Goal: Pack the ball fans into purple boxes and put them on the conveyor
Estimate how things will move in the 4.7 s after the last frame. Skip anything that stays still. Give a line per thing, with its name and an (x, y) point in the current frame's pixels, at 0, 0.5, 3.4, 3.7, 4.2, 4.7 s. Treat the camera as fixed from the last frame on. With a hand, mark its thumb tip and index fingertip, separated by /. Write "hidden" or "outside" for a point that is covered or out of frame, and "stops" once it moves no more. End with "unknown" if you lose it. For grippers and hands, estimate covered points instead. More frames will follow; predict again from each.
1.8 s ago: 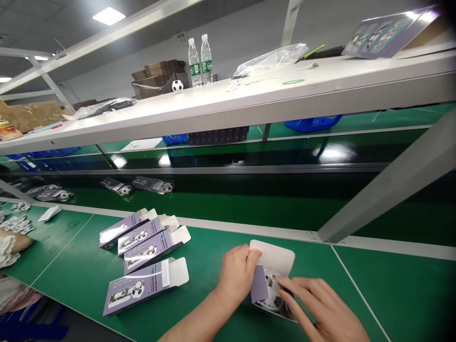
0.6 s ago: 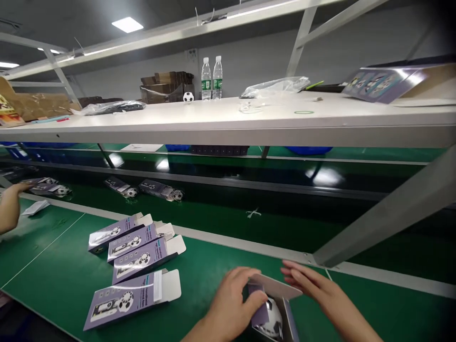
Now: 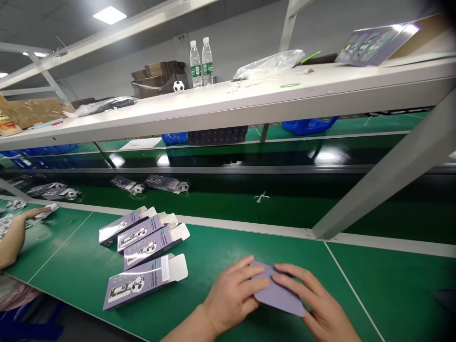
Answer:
purple fan box: (276, 291) (268, 284) hidden hidden hidden hidden
purple fan box: (142, 281) (142, 281) (264, 268) (268, 268) (269, 267) (270, 271)
left hand: (264, 303)/(271, 279) (268, 303)/(265, 283) (256, 271)/(253, 247) (267, 287)/(268, 273) (262, 299)/(261, 296) (276, 325)/(258, 305)
right hand: (289, 294)/(273, 272) (289, 306)/(269, 290) (267, 258)/(262, 247) (272, 261)/(267, 257) stops

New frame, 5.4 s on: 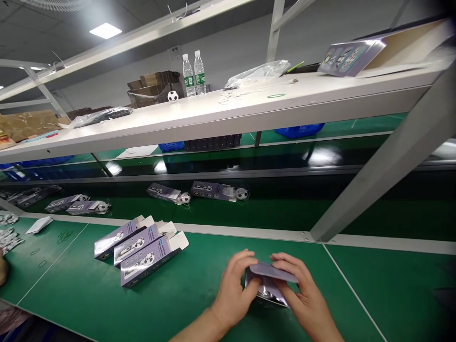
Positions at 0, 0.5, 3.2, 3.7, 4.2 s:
purple fan box: (217, 191) (217, 191) (267, 210) (268, 254) (269, 263)
left hand: (255, 280)/(256, 261) (266, 303)/(262, 279) (268, 237)/(242, 218) (261, 263)/(257, 240) (267, 286)/(263, 259)
right hand: (278, 275)/(271, 265) (282, 300)/(264, 284) unknown

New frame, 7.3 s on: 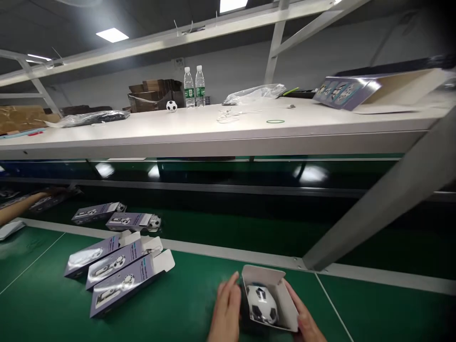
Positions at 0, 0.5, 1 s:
purple fan box: hidden (268, 310) (269, 320)
left hand: (236, 281)/(235, 275) (260, 313)/(255, 276) outside/(268, 307)

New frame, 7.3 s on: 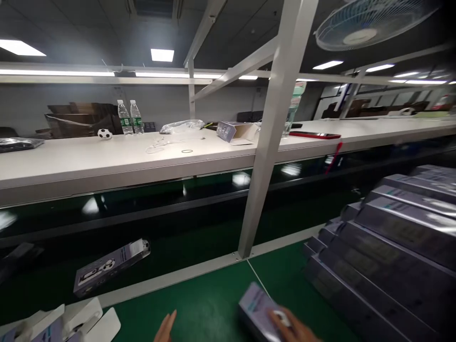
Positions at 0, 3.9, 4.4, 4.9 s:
purple fan box: (110, 266) outside outside outside

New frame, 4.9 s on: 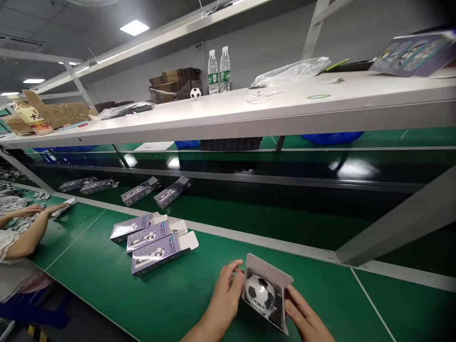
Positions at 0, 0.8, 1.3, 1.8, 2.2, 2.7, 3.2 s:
purple fan box: (266, 294) (266, 305) (265, 298) (267, 304) (264, 302) (267, 302) (274, 321)
left hand: (239, 271)/(243, 265) (261, 327)/(259, 296) (261, 318)/(265, 298) (265, 339)/(269, 301) (257, 325)/(262, 302) (273, 333)/(270, 295) (266, 315)/(269, 292)
right hand: (284, 289)/(276, 277) (278, 336)/(267, 296) (285, 324)/(265, 301) outside/(266, 306) (281, 331)/(263, 305) (291, 335)/(281, 323) outside/(278, 307)

